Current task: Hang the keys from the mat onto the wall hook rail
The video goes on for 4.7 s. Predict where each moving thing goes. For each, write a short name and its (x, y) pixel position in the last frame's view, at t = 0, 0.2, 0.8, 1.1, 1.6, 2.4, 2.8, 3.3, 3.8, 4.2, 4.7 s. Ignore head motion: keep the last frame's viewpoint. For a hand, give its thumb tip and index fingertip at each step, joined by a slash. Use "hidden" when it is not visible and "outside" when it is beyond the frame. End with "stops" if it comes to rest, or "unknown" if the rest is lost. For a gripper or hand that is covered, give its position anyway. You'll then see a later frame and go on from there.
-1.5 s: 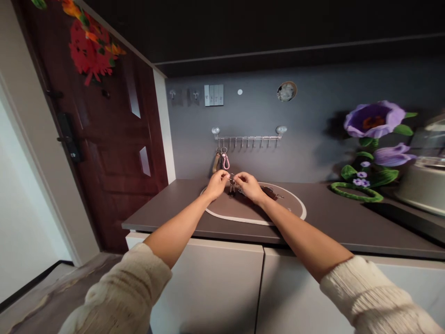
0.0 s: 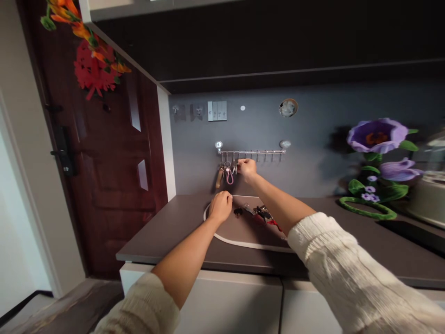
black-headed key pair: (238, 212) (238, 212) (238, 212) (238, 212) (238, 212) (234, 207) (233, 208) (236, 209) (235, 203) stops
left hand: (230, 196)/(231, 199) (230, 196)/(232, 200) (229, 196)/(231, 199) (229, 196)/(231, 199) (230, 196)/(231, 200) (242, 212)/(237, 208) (240, 213)/(237, 211) (235, 204)/(234, 210) (233, 196)/(234, 201) stops

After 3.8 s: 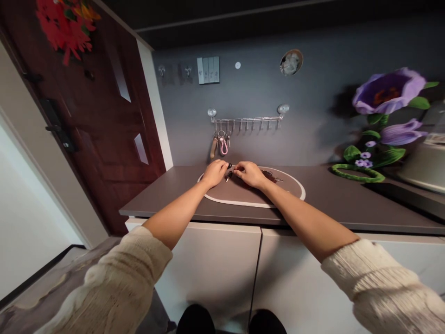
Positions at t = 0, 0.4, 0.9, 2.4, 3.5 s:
black-headed key pair: (229, 171) (230, 170) (230, 169) (238, 153) (234, 138)
right hand: (235, 171)/(234, 171) (234, 170)/(234, 170) (237, 165)/(235, 167) (241, 147)/(241, 150) (240, 131)/(236, 131)

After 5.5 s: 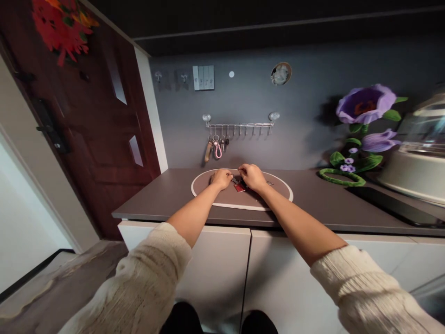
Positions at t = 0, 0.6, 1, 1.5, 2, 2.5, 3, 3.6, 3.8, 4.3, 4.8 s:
long silver key on ring: (234, 178) (234, 175) (235, 173) (236, 170) (237, 168) (236, 161) (237, 142) stops
left hand: (232, 176)/(233, 178) (231, 172)/(233, 174) (232, 168)/(234, 169) (233, 166)/(234, 166) (235, 164)/(236, 165) (232, 160)/(235, 157) (233, 164)/(235, 168) (232, 165)/(233, 169) (230, 165)/(232, 169) (230, 167)/(232, 169) (231, 172)/(234, 174)
right hand: (241, 170)/(237, 171) (242, 171)/(238, 171) (240, 172)/(237, 171) (238, 168)/(237, 169) (240, 164)/(239, 167) (239, 155)/(239, 158) (239, 136)/(240, 138) (239, 136)/(238, 136) (239, 138)/(238, 139) (242, 142)/(240, 142) (245, 161)/(243, 161)

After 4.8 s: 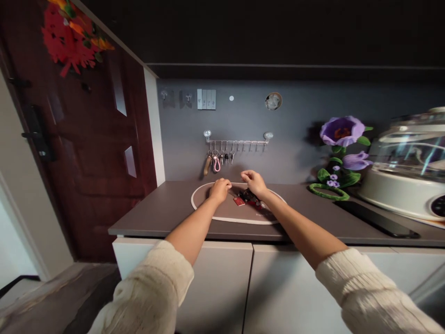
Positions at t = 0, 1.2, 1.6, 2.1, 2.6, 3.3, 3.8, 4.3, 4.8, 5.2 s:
black-headed key on ring: hidden hidden hidden hidden (240, 191) (239, 184) (240, 184) (239, 173) (240, 154) (239, 155)
left hand: (229, 186)/(231, 188) (238, 194)/(240, 197) (239, 195)/(238, 198) (237, 195)/(237, 197) (236, 185)/(236, 187) (238, 178)/(236, 180) (239, 179)/(237, 180) (233, 178)/(233, 182) (231, 180)/(231, 185) (232, 180)/(231, 186)
right hand: (242, 175)/(240, 176) (247, 185)/(243, 185) (247, 185)/(243, 185) (248, 184)/(243, 185) (246, 185)/(242, 185) (241, 181)/(240, 181) (241, 180)/(242, 182) (241, 170)/(242, 172) (241, 151)/(242, 153) (240, 150)/(240, 151)

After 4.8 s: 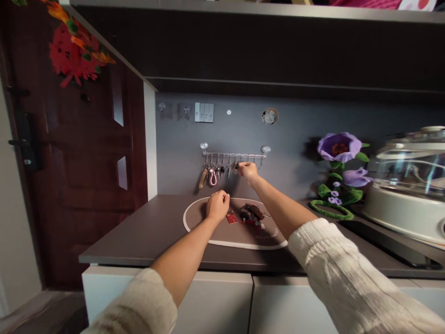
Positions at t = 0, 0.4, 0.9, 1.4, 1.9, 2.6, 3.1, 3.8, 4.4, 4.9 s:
keys with red strap: (257, 225) (257, 225) (257, 225) (257, 225) (257, 225) (257, 225) (255, 224) (254, 219) (251, 215) (250, 212)
left hand: (227, 195)/(227, 200) (228, 195)/(227, 201) (227, 195)/(227, 201) (228, 195)/(228, 201) (230, 197)/(230, 202) (236, 201)/(235, 205) (237, 204)/(235, 207) (243, 207)/(241, 209) (247, 205)/(244, 206) (242, 201)/(242, 203)
right hand: (238, 164)/(239, 166) (237, 163)/(237, 164) (237, 166)/(236, 166) (238, 168)/(238, 168) (243, 175)/(242, 178) (250, 209)/(250, 211) (252, 216)/(247, 216) (250, 207)/(248, 208) (248, 201)/(248, 203) (248, 200)/(248, 201)

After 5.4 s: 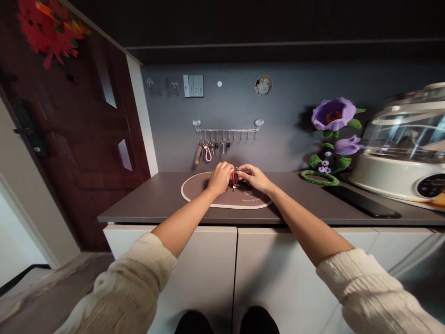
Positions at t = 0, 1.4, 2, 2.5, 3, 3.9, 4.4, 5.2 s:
keys with red strap: (234, 178) (239, 148) (235, 145) (234, 148) stops
keys with dark brown fob: (245, 186) (245, 186) (245, 186) (245, 186) (245, 186) (245, 186) (241, 181) (239, 176)
left hand: (233, 169)/(234, 172) (229, 168)/(229, 172) (227, 168)/(229, 173) (227, 168)/(228, 172) (226, 167)/(227, 172) (237, 170)/(236, 174) (235, 178)/(235, 182) (234, 163)/(235, 165)
right hand: (238, 173)/(237, 171) (241, 139)/(243, 142) (238, 137)/(237, 139) (237, 140)/(237, 142) (238, 142)/(238, 144) (247, 168)/(246, 169) (248, 174)/(244, 173) (245, 171)/(243, 171)

